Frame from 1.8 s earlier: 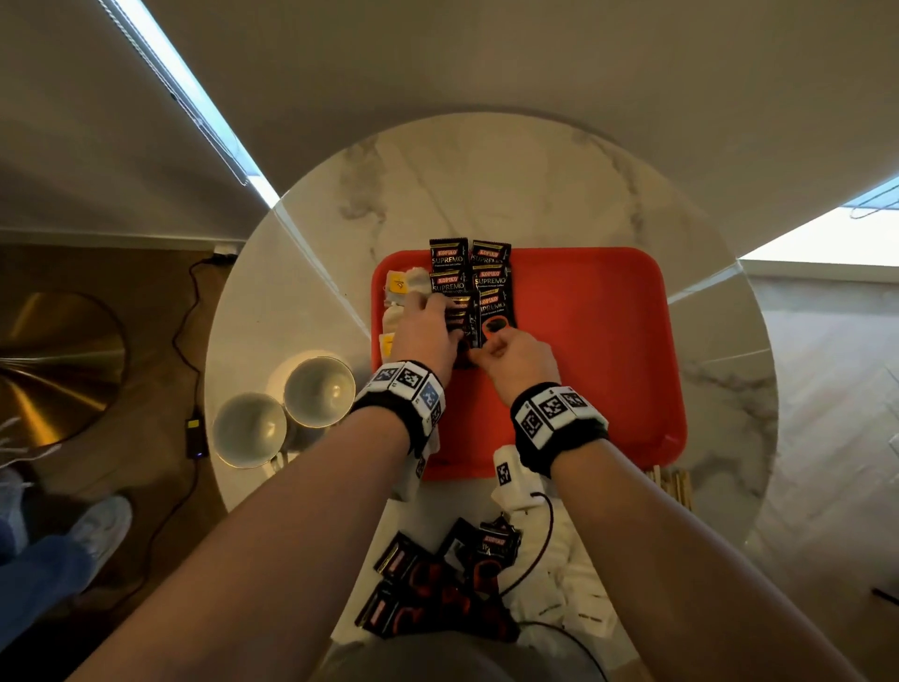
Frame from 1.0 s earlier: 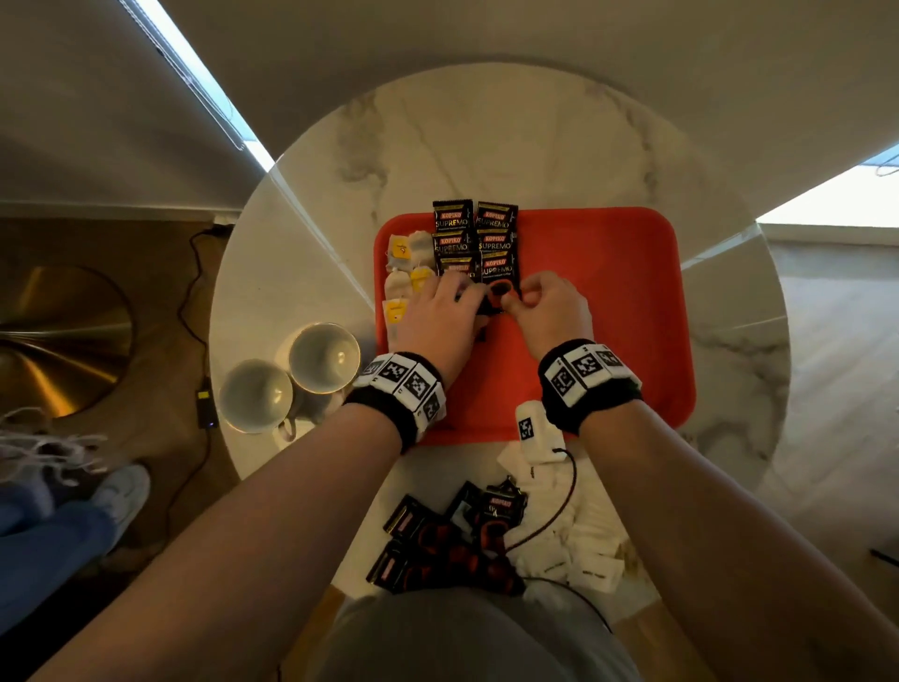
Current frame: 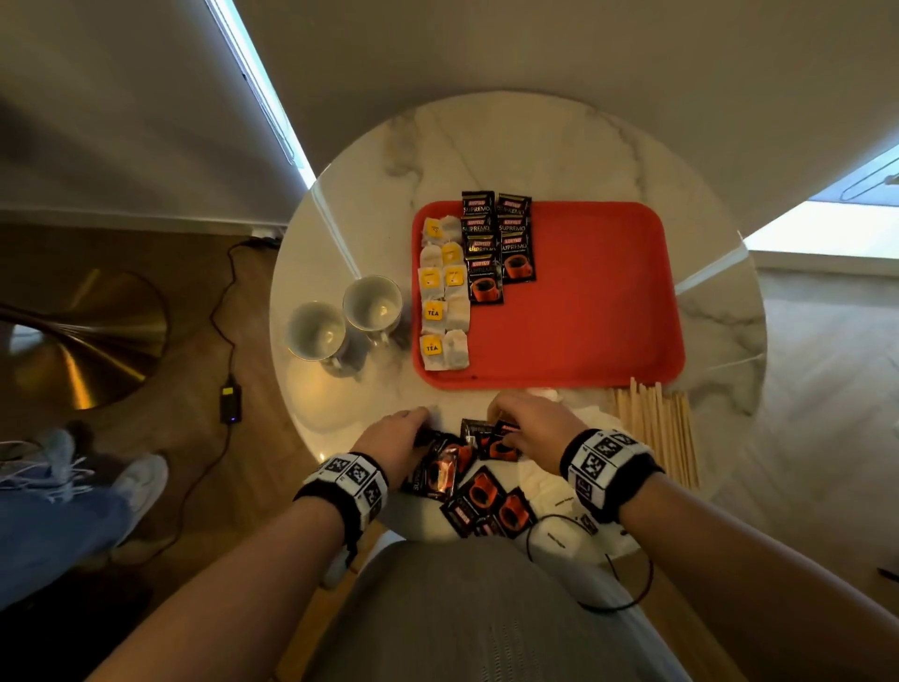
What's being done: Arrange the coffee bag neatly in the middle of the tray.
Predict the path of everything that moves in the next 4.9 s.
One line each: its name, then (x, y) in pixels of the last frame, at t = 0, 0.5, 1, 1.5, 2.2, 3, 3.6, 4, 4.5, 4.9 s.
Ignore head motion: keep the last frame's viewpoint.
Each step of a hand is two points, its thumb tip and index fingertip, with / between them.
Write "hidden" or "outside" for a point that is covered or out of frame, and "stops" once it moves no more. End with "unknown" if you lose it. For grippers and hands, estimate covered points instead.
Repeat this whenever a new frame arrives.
black coffee sachet: (497, 442) (530, 355) (534, 328) (507, 305) (520, 279) (519, 260) stops
black coffee sachet: (441, 468) (470, 363) (491, 342) (484, 329) (450, 347) (468, 317) (489, 301) (488, 290) stops
black coffee sachet: hidden hidden hidden (506, 356) (459, 370) (478, 342) (448, 355) (469, 332) (519, 300) (518, 303)
left hand: (428, 444)/(427, 426) (452, 354)/(457, 346) (484, 314)/(491, 311) (504, 322)/(488, 314) (440, 332)/(441, 327) (462, 298)/(456, 302) (453, 341)/(449, 331) (464, 318)/(463, 315) (496, 300)/(494, 262) (488, 306)/(492, 264)
right hand: (505, 437)/(490, 417) (525, 351)/(521, 321) (540, 322)/(521, 294) (512, 315)/(520, 307) (534, 271)/(537, 262) (492, 291)/(501, 301) (500, 287)/(497, 277) (497, 279)/(505, 283) (528, 301)/(537, 296) (520, 299)/(540, 288)

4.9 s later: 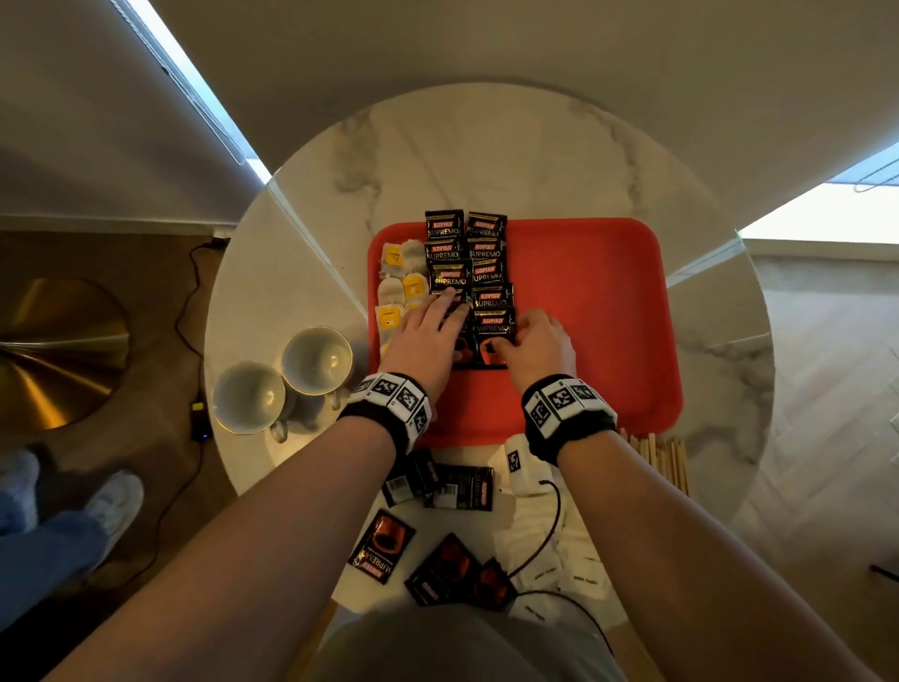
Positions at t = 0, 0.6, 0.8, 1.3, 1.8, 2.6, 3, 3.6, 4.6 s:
black coffee sachet: (410, 478) (420, 476) (420, 472) (414, 431) (421, 396) (448, 352) (458, 358) (456, 351) (456, 351)
black coffee sachet: (462, 488) (450, 490) (452, 488) (490, 424) (528, 387) (508, 363) (498, 358) (498, 350) (498, 350)
black coffee sachet: (381, 546) (381, 546) (381, 546) (381, 546) (381, 546) (381, 546) (381, 546) (381, 546) (352, 519)
black coffee sachet: (442, 568) (442, 568) (442, 568) (442, 568) (442, 568) (442, 568) (442, 568) (442, 568) (440, 527)
left hand: (458, 347)/(461, 298) (409, 503)/(409, 451) (400, 506)/(406, 452) (410, 430)/(395, 400) (422, 393)/(408, 367) (455, 360)/(449, 351) (457, 372)/(451, 317) (448, 434)/(445, 424) (365, 504)/(365, 487)
right hand: (494, 338)/(518, 322) (461, 503)/(458, 465) (465, 499)/(462, 471) (477, 434)/(491, 427) (539, 402)/(531, 363) (520, 366)/(526, 358) (503, 358)/(528, 344) (490, 425)/(500, 404) (445, 533)/(439, 508)

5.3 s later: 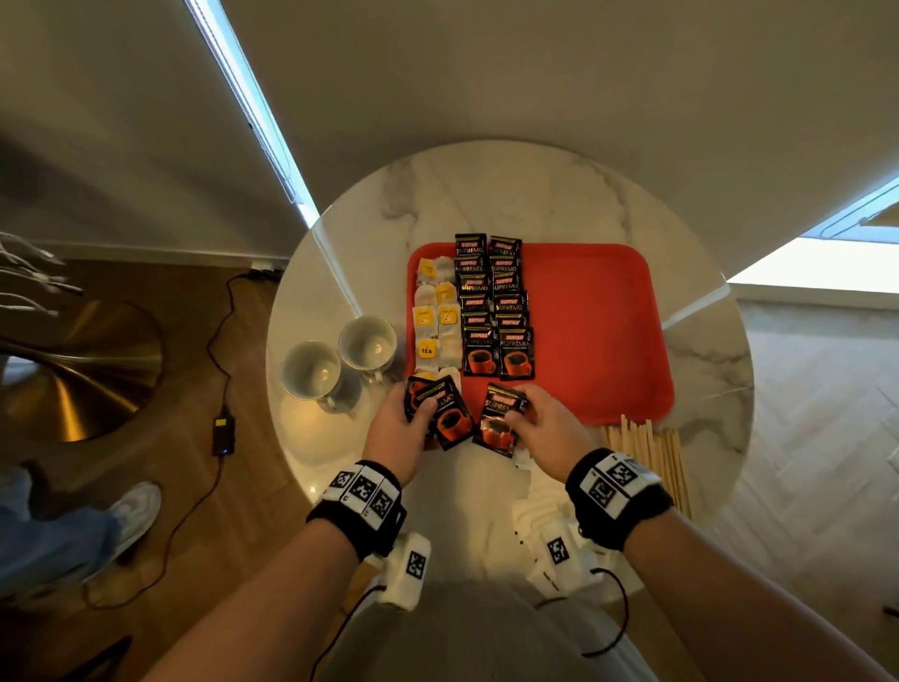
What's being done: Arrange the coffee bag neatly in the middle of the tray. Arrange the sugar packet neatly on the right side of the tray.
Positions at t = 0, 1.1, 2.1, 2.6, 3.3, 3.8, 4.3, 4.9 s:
black coffee sachet: (444, 412) (449, 381) (481, 374) (488, 384) (487, 390) stops
black coffee sachet: (499, 419) (471, 405) (515, 377) (514, 379) (516, 392) stops
left hand: (436, 395)/(430, 382) (459, 381)/(452, 370) (476, 382)/(481, 363) (478, 387)/(489, 346) (487, 374)/(492, 342) (502, 334)/(491, 294) (525, 438)/(511, 439) (527, 473)/(520, 443)
right hand: (503, 415)/(499, 399) (481, 406)/(486, 395) (520, 376)/(537, 367) (515, 353)/(538, 346) (524, 341)/(540, 341) (518, 326)/(531, 320) (543, 423)/(547, 417) (551, 469)/(548, 453)

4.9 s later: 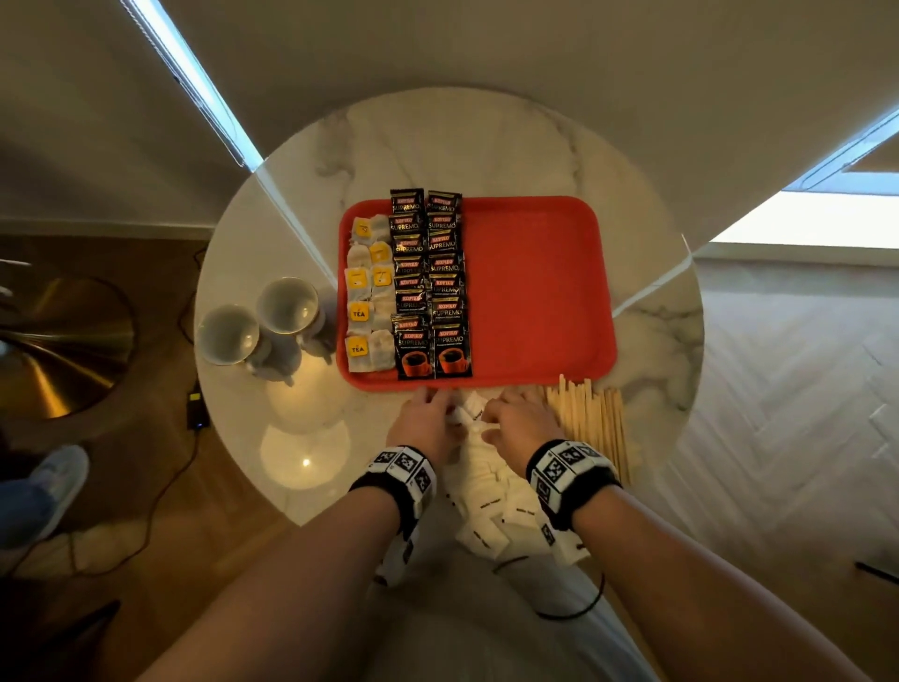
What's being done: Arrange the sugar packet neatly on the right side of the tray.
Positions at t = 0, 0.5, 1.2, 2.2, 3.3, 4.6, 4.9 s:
white sugar packet: hidden (482, 405) (452, 350) (483, 223) (477, 209) stops
white sugar packet: hidden hidden hidden (398, 313) (521, 226) (512, 204) (512, 204)
white sugar packet: hidden hidden hidden hidden (421, 278) (499, 240) (483, 232)
left hand: (461, 435)/(456, 405) (427, 397)/(426, 388) (440, 336)/(445, 332) (392, 300)/(396, 292) (418, 265)/(423, 264) (428, 268)/(429, 270) (414, 290)/(418, 276)
right hand: (482, 431)/(483, 415) (491, 390)/(485, 381) (456, 349)/(473, 332) (496, 223)/(499, 215) (539, 224)/(539, 220) (517, 231)/(519, 230) (501, 222)/(503, 225)

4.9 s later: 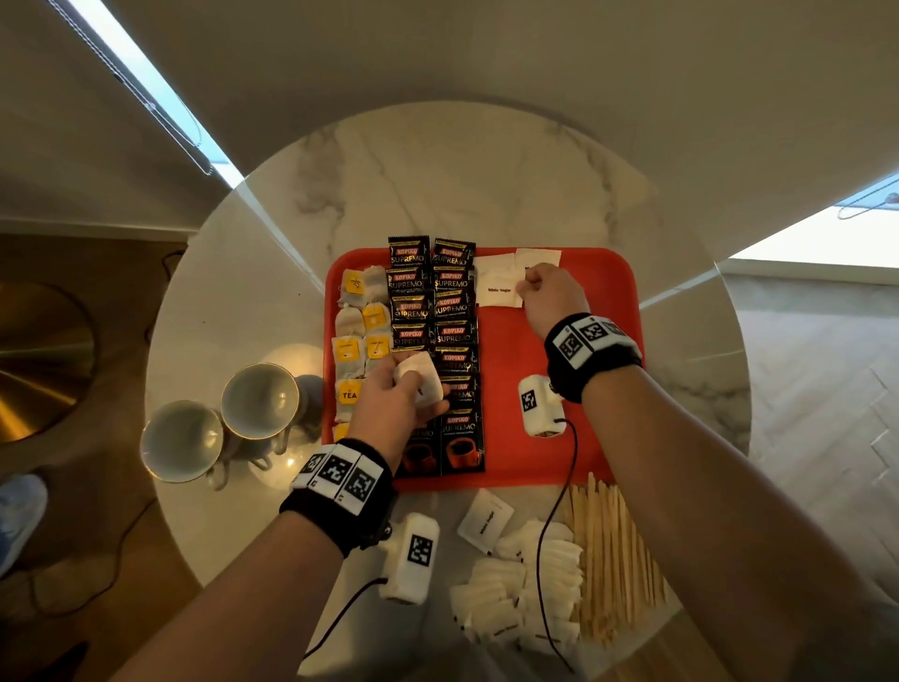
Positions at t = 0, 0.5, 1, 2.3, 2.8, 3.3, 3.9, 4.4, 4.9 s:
white sugar packet: (420, 378) (461, 340) (545, 304) (540, 280) stops
white sugar packet: hidden hidden hidden hidden (513, 520) (499, 475) (525, 340) (498, 303) (499, 303)
white sugar packet: hidden hidden hidden hidden (474, 510) (469, 479) (449, 419) (419, 417) (490, 357)
white sugar packet: (485, 520) (485, 520) (485, 520) (486, 527) (441, 515) (453, 469) (424, 418) (396, 414) (442, 362)
left hand: (419, 373)/(423, 355) (461, 328)/(452, 327) (494, 340)/(497, 349) (464, 539)/(472, 495) (433, 502)/(437, 481) (463, 438)/(471, 441) (443, 416)/(439, 404) (419, 413)/(410, 400) (462, 354)/(456, 358)
right hand: (523, 281)/(524, 281) (478, 350)/(483, 354) (562, 295)/(563, 299) (523, 533)/(518, 514) (500, 489)/(501, 493) (484, 442)/(483, 441) (544, 332)/(543, 321) (510, 294)/(516, 285) (511, 359)/(511, 359)

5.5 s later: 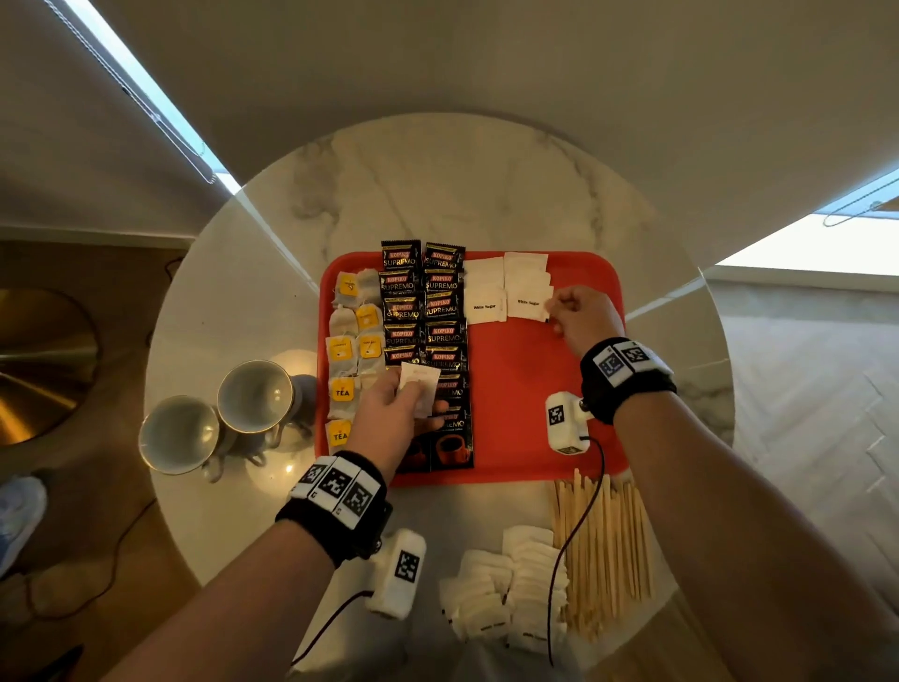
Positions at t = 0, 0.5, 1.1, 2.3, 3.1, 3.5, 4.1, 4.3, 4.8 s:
white sugar packet: (419, 388) (471, 369) (490, 321) stops
white sugar packet: hidden hidden hidden (489, 513) (478, 441) (540, 361) (534, 320) stops
white sugar packet: hidden hidden hidden hidden (440, 412) (418, 403) (403, 410) (414, 396) (487, 360)
bunch of white sugar packets: hidden hidden hidden (419, 506) (443, 444) (421, 436) (406, 442) (416, 429) (440, 400)
left hand: (420, 381)/(430, 374) (450, 352)/(456, 357) (429, 391)/(437, 404) (414, 482)/(419, 471) (444, 422)/(441, 416) (412, 408)/(412, 401) (396, 413)/(397, 405) (411, 404)/(410, 396) (449, 389)/(437, 381)
right hand: (548, 300)/(549, 299) (482, 370)/(479, 370) (501, 319)/(515, 324) (502, 492)/(492, 486) (485, 438)/(478, 424) (556, 358)/(552, 346) (552, 314)/(553, 302) (546, 311)/(560, 304) (504, 358)/(499, 355)

